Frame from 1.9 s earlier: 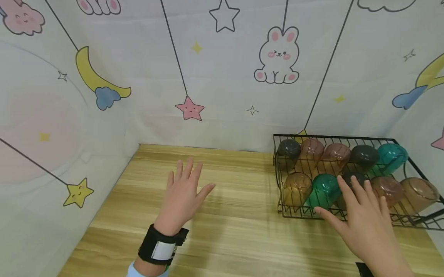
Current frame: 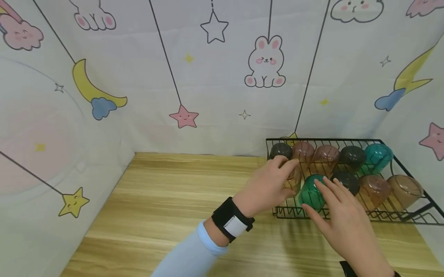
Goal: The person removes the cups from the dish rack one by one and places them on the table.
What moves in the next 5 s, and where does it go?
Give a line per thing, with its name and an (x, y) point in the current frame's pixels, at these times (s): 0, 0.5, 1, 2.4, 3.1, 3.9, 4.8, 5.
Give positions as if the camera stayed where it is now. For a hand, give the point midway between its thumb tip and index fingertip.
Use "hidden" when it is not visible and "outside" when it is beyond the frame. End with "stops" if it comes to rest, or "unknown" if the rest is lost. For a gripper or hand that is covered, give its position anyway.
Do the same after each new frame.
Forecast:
amber translucent cup: (292, 178) (256, 163) (232, 167) (247, 165) (253, 167) (255, 170) (249, 159) (249, 159)
left hand: (291, 176) (257, 160) (229, 164) (242, 169) (249, 174) (249, 171) (245, 158) (245, 158)
right hand: (302, 192) (290, 185) (273, 178) (258, 162) (256, 163) (253, 168) (266, 175) (264, 176)

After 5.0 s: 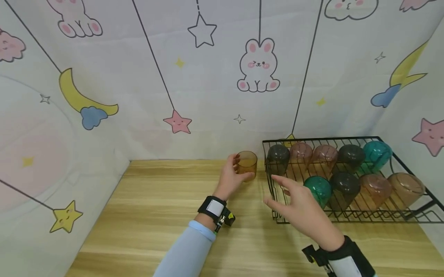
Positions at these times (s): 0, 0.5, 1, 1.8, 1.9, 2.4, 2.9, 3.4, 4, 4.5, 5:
green translucent cup: (317, 192) (317, 192) (317, 192) (308, 198) (308, 198) (307, 199) (307, 198) (303, 179) (281, 168) (273, 164) (269, 166)
left hand: (243, 163) (243, 165) (237, 162) (228, 192) (228, 196) (230, 198) (229, 196) (229, 192) (224, 188) stops
right hand: (262, 184) (262, 187) (272, 182) (301, 187) (302, 186) (300, 188) (302, 187) (301, 179) (278, 170) (269, 163) (264, 166)

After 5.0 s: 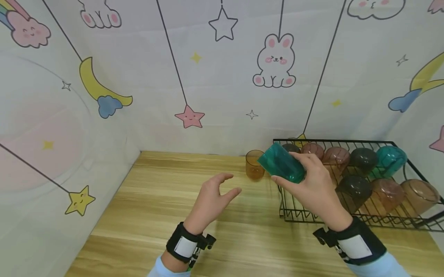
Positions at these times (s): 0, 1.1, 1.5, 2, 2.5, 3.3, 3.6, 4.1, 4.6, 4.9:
green translucent cup: (282, 164) (271, 166) (268, 168) (267, 169) (268, 171) (261, 166) (243, 155) (231, 160) (233, 163) (233, 163)
left hand: (233, 180) (249, 162) (259, 162) (262, 163) (265, 165) (258, 159) (240, 148) (229, 154) (230, 157) (231, 158)
right hand: (276, 164) (269, 168) (266, 171) (266, 173) (264, 174) (269, 171) (283, 173) (288, 182) stops

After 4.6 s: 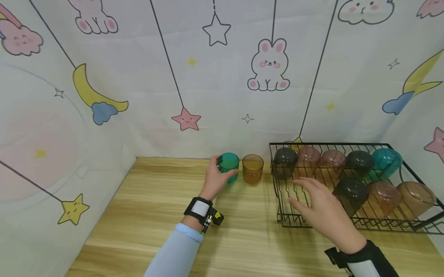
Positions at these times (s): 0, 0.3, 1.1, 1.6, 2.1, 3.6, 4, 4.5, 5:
dark gray translucent cup: (350, 196) (350, 196) (350, 196) (350, 196) (343, 196) (325, 181) (305, 170) (274, 172) (268, 173)
left hand: (226, 162) (227, 162) (225, 155) (243, 177) (250, 191) (244, 185) (246, 179) (253, 175) (253, 174)
right hand: (283, 188) (284, 188) (297, 182) (323, 184) (329, 189) (321, 178) (303, 169) (276, 170) (270, 173)

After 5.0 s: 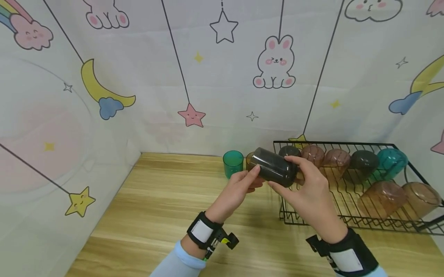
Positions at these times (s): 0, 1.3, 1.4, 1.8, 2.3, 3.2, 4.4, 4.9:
dark gray translucent cup: (274, 167) (272, 171) (272, 171) (272, 170) (270, 172) (218, 149) (211, 164) (211, 164)
left hand: (257, 171) (262, 169) (262, 170) (263, 166) (265, 167) (213, 143) (208, 158) (208, 159)
right hand: (274, 170) (266, 177) (266, 177) (265, 177) (263, 178) (286, 173) (290, 176) (290, 178)

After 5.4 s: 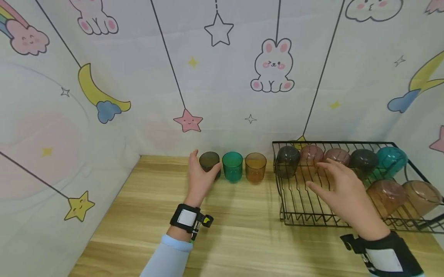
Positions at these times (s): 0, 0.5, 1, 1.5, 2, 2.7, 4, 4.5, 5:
pink translucent cup: (385, 198) (385, 198) (385, 198) (369, 194) (369, 195) (349, 184) (273, 167) (270, 170) (271, 172)
left hand: (205, 155) (231, 157) (258, 185) (261, 193) (260, 197) (253, 182) (260, 180) (260, 173) (255, 170)
right hand: (306, 172) (345, 178) (358, 190) (362, 190) (362, 186) (338, 181) (275, 166) (273, 168) (270, 173)

